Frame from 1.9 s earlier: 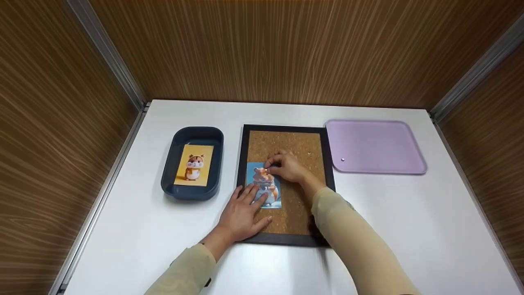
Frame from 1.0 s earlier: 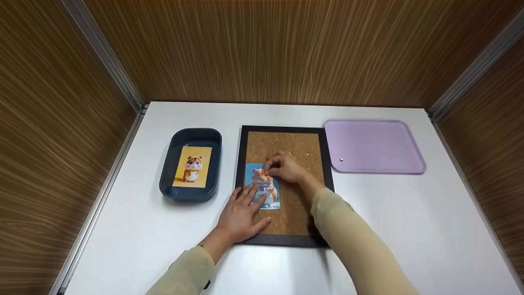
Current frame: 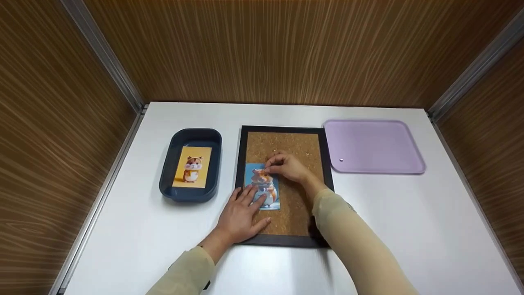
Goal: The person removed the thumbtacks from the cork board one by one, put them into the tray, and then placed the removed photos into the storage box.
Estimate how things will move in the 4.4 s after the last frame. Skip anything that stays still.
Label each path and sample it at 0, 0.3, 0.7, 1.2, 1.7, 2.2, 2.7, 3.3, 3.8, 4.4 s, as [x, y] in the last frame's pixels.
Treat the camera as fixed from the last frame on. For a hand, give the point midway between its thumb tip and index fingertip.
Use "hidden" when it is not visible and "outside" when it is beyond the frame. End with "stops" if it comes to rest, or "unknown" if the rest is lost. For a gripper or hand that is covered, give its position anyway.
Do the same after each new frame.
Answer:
small metal thumbtack: [265, 169] [265, 169] [266, 168] [267, 166] [270, 163] [275, 163] [285, 161] [297, 158] [308, 154] [323, 150]
right hand: [270, 167] [270, 166] [271, 165] [272, 164] [275, 161] [280, 161] [291, 159] [303, 157] [313, 153] [328, 150]

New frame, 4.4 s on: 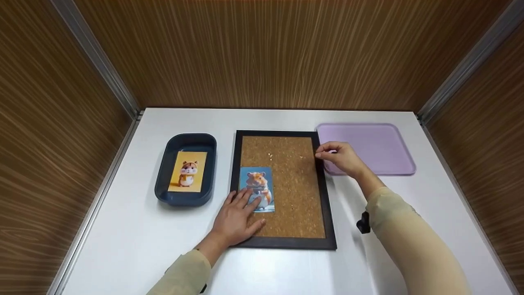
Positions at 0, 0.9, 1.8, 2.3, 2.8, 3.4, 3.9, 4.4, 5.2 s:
small metal thumbtack: [316, 153] [335, 157] [346, 160] [346, 162] [344, 164] stops
right hand: [321, 152] [341, 154] [351, 158] [351, 160] [349, 162] [348, 163] [348, 163] [347, 162] [353, 158]

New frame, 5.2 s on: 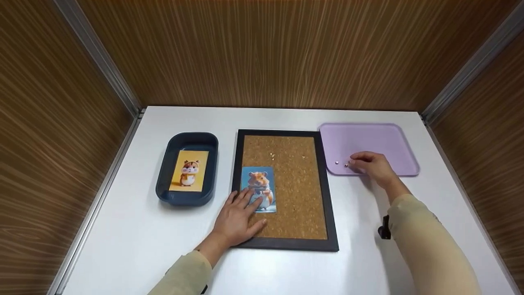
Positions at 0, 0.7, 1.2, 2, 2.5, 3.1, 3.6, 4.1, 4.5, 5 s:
right hand: [356, 158] [349, 145] [328, 143] [305, 147] [295, 151] [287, 156] [282, 159] [281, 161] [279, 165] [278, 165]

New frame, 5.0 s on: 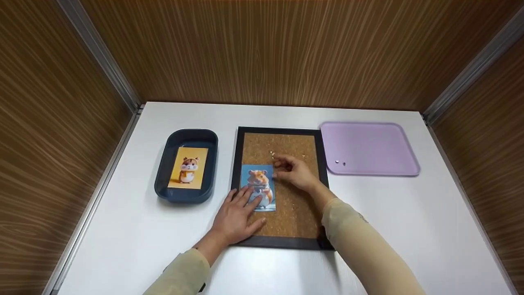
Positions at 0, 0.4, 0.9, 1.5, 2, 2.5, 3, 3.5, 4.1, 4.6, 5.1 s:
right hand: [278, 164] [278, 163] [277, 164] [276, 164] [276, 164] [277, 163] [275, 163] [274, 169] [276, 174] [277, 178] [276, 181]

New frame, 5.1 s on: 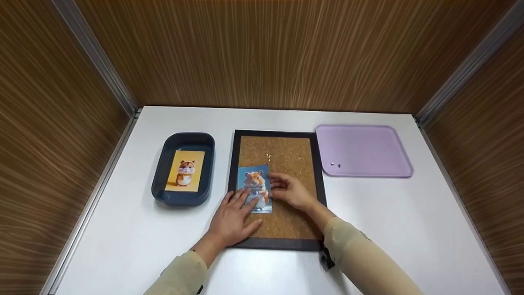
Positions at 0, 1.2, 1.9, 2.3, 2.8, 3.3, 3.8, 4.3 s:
left hand: [264, 206] [265, 207] [264, 207] [265, 207] [265, 207] [263, 206] [259, 204] [232, 190]

